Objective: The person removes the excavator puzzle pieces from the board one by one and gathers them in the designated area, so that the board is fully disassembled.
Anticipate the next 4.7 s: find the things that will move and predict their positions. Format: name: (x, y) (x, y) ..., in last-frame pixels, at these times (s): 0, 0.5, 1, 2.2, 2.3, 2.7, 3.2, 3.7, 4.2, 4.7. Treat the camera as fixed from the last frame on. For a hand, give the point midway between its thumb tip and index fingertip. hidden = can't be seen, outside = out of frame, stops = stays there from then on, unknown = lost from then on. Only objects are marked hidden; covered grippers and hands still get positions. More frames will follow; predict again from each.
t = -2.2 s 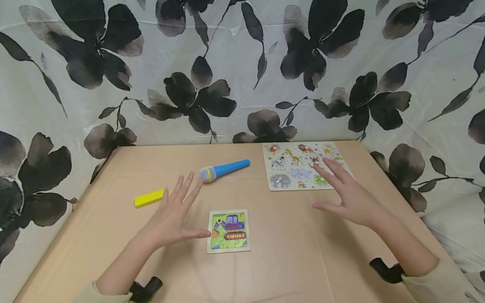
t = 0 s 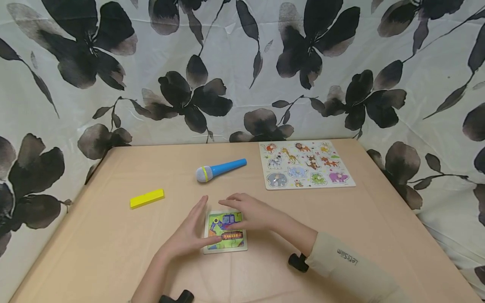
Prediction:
left hand: (212, 218) (211, 227) stops
right hand: (221, 217) (214, 221) stops

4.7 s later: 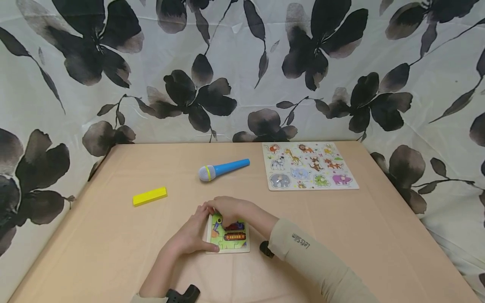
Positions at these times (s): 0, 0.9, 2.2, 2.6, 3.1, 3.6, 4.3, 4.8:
green corner puzzle piece with excavator arm joint: (217, 220) (223, 215) (264, 208) (271, 207) (274, 207) (274, 206) hidden hidden
right hand: (217, 223) (219, 219) (264, 208) (271, 208) (273, 208) (272, 207) (255, 207) (237, 210)

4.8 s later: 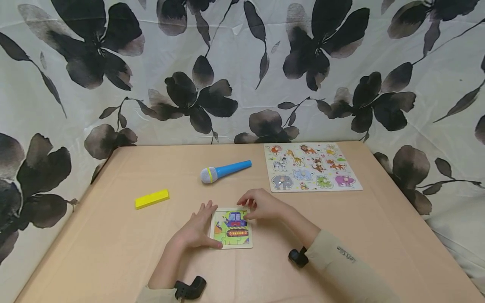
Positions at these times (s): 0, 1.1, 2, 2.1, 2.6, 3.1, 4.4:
puzzle piece with blue excavator cab: (233, 216) (233, 216) (231, 216) (231, 216) (231, 216) (231, 214) (279, 206)
right hand: (239, 212) (225, 219) (226, 218) (226, 218) (226, 219) (227, 215) (277, 202)

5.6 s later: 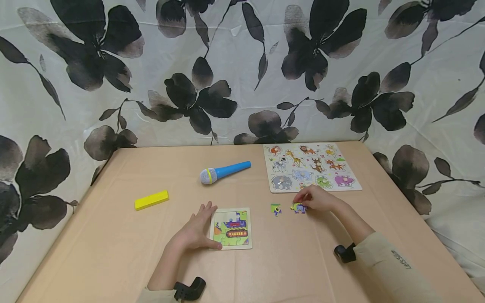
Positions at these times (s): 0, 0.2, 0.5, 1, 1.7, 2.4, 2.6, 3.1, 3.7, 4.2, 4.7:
right hand: (298, 204) (298, 204) (297, 203) (286, 203) (257, 211) (238, 219) (237, 220) (238, 223) (237, 222) (237, 219) (247, 215)

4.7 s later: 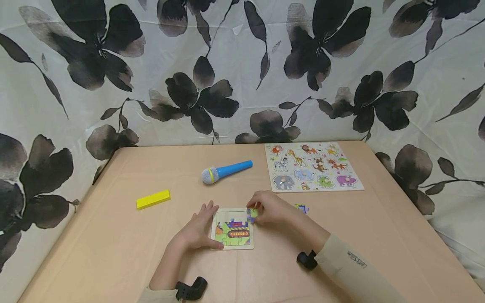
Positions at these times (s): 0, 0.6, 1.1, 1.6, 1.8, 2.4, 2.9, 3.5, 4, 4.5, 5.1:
green and purple corner puzzle piece: (252, 215) (275, 208) (299, 205) (316, 206) (320, 207) stops
right hand: (249, 216) (273, 210) (298, 207) (315, 206) (320, 207) (323, 209) (319, 206) (282, 208) (251, 212) (231, 221) (222, 229)

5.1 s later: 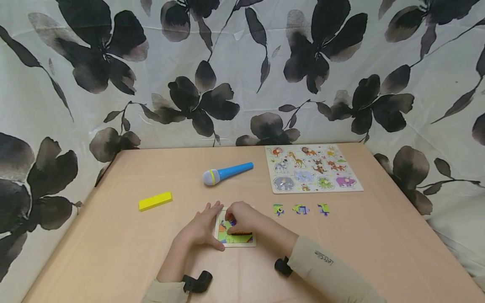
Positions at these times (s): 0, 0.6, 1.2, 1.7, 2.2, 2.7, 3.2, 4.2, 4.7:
green puzzle piece with orange excavator bucket: (224, 226) (225, 226) (227, 226) (233, 224) (253, 224) (273, 226) (280, 225) (279, 224) hidden
right hand: (224, 229) (225, 229) (225, 230) (230, 227) (254, 227) (274, 230) (281, 230) (273, 225) (251, 223)

